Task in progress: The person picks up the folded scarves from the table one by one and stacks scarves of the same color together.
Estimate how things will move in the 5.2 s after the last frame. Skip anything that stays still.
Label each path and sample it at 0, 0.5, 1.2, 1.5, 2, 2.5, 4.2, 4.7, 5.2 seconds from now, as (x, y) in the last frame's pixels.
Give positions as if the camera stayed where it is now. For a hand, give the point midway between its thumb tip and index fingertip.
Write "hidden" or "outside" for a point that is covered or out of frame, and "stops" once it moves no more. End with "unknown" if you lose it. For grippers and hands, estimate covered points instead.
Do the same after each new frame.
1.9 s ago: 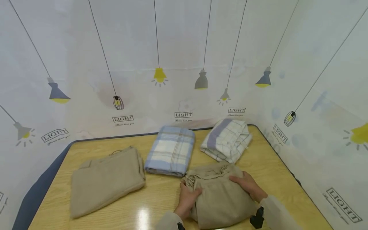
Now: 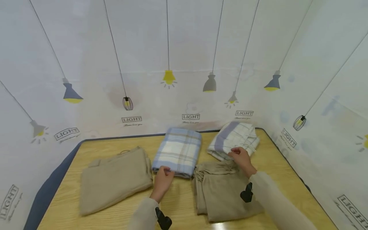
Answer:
beige folded scarf: (116, 180) (116, 180) (116, 180) (116, 180) (116, 180) (116, 180) (115, 188) (114, 192) (118, 192)
left hand: (174, 167) (151, 164) (128, 164) (116, 166) (97, 173) (88, 179) (87, 184) unknown
right hand: (228, 150) (208, 146) (188, 147) (179, 149) (164, 154) (151, 157) (137, 171) (136, 173) (143, 168)

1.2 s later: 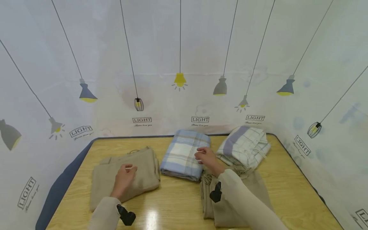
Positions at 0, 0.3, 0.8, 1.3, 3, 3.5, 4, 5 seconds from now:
beige folded scarf: (127, 178) (127, 178) (127, 178) (127, 178) (124, 186) (123, 190) (127, 191) (137, 186)
left hand: (137, 163) (126, 165) (107, 171) (98, 176) (98, 181) unknown
right hand: (196, 149) (187, 151) (172, 155) (159, 158) (146, 171) (144, 173) (151, 168) (163, 163)

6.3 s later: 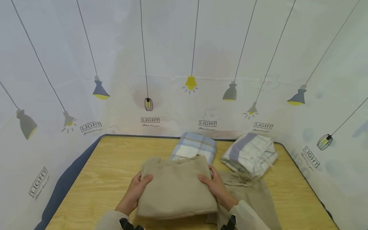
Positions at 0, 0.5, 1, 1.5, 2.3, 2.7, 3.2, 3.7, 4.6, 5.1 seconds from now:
beige folded scarf: (177, 187) (202, 192) (228, 196) (245, 199) (243, 197) (242, 195) (242, 198) (240, 197) (233, 190) (233, 190)
left hand: (155, 169) (176, 172) (197, 175) (213, 180) (212, 179) (210, 178) (211, 186) (210, 187) (196, 178) (187, 175)
right hand: (202, 167) (224, 173) (246, 179) (261, 182) (259, 182) (257, 179) (259, 179) (258, 180) (256, 157) (241, 149)

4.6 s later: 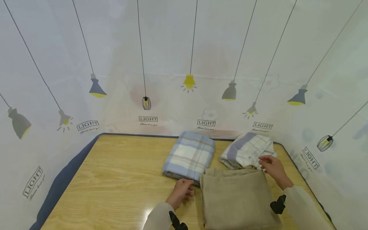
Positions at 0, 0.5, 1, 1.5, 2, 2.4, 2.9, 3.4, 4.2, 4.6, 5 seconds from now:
blue and white plaid folded scarf: (190, 157) (190, 157) (190, 157) (190, 157) (190, 157) (190, 157) (190, 157) (190, 157) (185, 162) (183, 163) (181, 164)
left hand: (193, 179) (185, 175) (180, 174) (175, 172) (168, 168) (166, 164) (165, 164) (171, 170) (179, 168) (176, 168) (171, 168)
right hand: (255, 157) (240, 149) (231, 146) (222, 145) (217, 144) (215, 142) (209, 140) (207, 141) (204, 146) (201, 149) (200, 149)

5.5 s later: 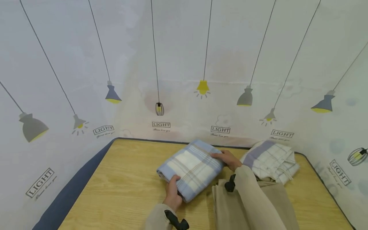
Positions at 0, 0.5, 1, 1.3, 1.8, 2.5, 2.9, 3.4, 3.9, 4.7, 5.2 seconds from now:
blue and white plaid folded scarf: (191, 170) (189, 168) (186, 171) (183, 173) (178, 181) (174, 194) (173, 197) (172, 200) stops
left hand: (179, 172) (171, 168) (165, 167) (162, 168) (158, 173) (153, 180) (153, 181) (152, 185) (150, 186) (146, 185) (149, 178)
right hand: (212, 153) (210, 156) (208, 161) (208, 163) (207, 171) (201, 185) (201, 193) (199, 198) (199, 199) (204, 199) (208, 192)

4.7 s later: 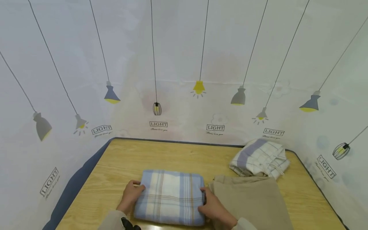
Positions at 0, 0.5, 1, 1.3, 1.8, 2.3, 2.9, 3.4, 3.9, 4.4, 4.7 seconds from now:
left hand: (144, 182) (147, 175) (159, 167) (171, 164) (186, 163) (201, 162) (220, 161) (233, 159) (228, 162) (234, 164) (237, 164)
right hand: (201, 194) (204, 188) (216, 177) (226, 173) (244, 167) (263, 161) (274, 155) (277, 152) (280, 156) (277, 156) (277, 155)

